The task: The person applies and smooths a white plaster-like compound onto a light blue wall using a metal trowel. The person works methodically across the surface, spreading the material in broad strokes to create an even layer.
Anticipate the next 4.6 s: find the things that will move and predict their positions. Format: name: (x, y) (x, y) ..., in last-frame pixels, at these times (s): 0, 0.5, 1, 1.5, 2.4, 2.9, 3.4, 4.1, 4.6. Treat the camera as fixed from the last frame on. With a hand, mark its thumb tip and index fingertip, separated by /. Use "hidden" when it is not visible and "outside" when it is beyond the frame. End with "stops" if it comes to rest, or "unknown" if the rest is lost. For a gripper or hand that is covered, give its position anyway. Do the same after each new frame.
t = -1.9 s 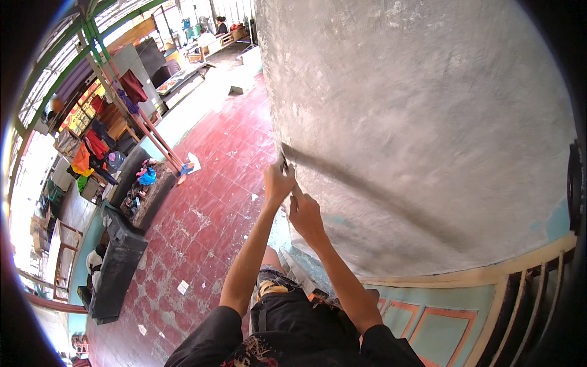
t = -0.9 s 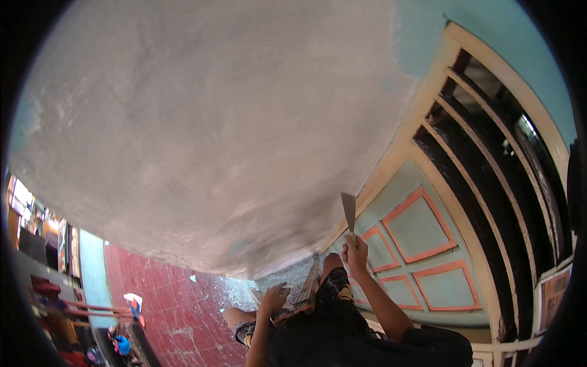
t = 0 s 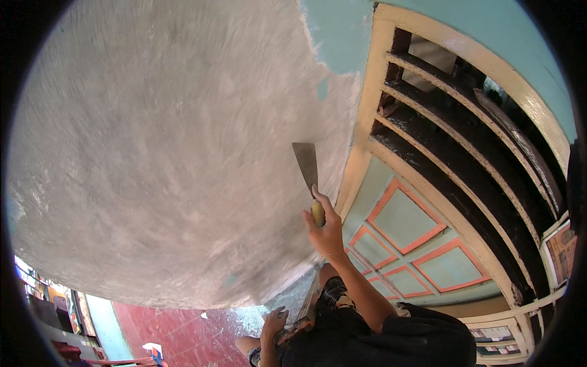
metal scraper with yellowish handle: (311, 182) (333, 114) (333, 110) (320, 122) (330, 95) (333, 107) (315, 108) (300, 97) (333, 66)
right hand: (305, 212)/(312, 191) (334, 146)/(333, 129) (333, 139)/(331, 121) (325, 147)/(323, 129) (322, 130)/(334, 104) (328, 154)/(342, 117) (312, 157)/(324, 116) (292, 142)/(296, 121) (312, 105)/(320, 89)

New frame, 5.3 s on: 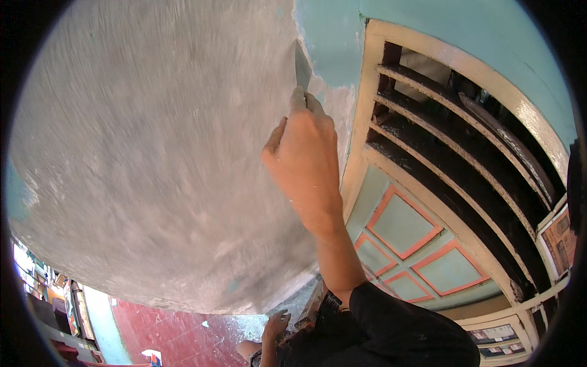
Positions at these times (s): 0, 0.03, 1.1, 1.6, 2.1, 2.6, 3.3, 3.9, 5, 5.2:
metal scraper with yellowish handle: (303, 84) (300, 86) (302, 84) (303, 82) (293, 92) (314, 119) (324, 125) (329, 123) (339, 103) (344, 98)
left hand: (290, 315)/(286, 311) (290, 315)/(286, 311) (279, 92)/(305, 73) (278, 80)/(298, 72) (268, 94)/(292, 80) (297, 114)/(315, 96) (311, 114)/(326, 91) (319, 111)/(329, 87) (329, 94)/(333, 72) (334, 94)/(337, 70)
right hand: (290, 129)/(295, 110) (289, 129)/(294, 111) (293, 128)/(295, 98) (281, 125)/(293, 89) (268, 131)/(287, 98) (322, 136)/(317, 116) (331, 137)/(323, 126) (333, 131)/(327, 120) (343, 119)/(341, 110) (348, 117)/(347, 109)

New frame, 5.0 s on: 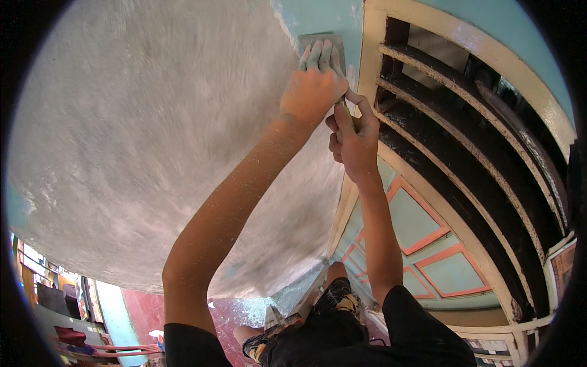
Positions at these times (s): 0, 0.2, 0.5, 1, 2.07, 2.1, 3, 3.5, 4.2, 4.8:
metal scraper with yellowish handle: (334, 87) (341, 81) (347, 75) (346, 45) (338, 11) (338, 13) (342, 73) (342, 64) (338, 53) (334, 39)
left hand: (324, 77)/(328, 52) (330, 77)/(332, 49) (330, 71)/(332, 39) (332, 51)/(334, 37) outside outside (324, 67)/(328, 34) (325, 61)/(327, 29) (318, 54)/(323, 20) (314, 41)/(319, 6)
right hand: (336, 106)/(336, 95) (344, 103)/(343, 94) (352, 94)/(350, 89) (348, 67)/(348, 60) (336, 22)/(336, 14) (335, 23)/(335, 15) (346, 96)/(341, 89) (346, 90)/(342, 82) (344, 76)/(342, 70) (343, 59)/(343, 52)

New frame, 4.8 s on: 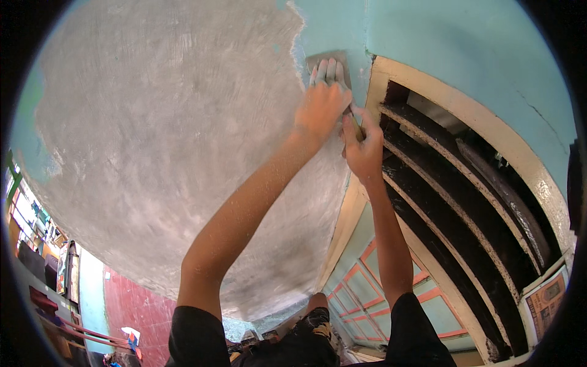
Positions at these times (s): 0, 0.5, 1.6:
metal scraper with yellowish handle: (341, 97) (338, 81) (328, 210)
left hand: (325, 97)/(333, 67) (324, 79)/(330, 51) (272, 316)/(270, 307)
right hand: (345, 117)/(346, 110) (340, 99)/(342, 89) (329, 225)/(337, 203)

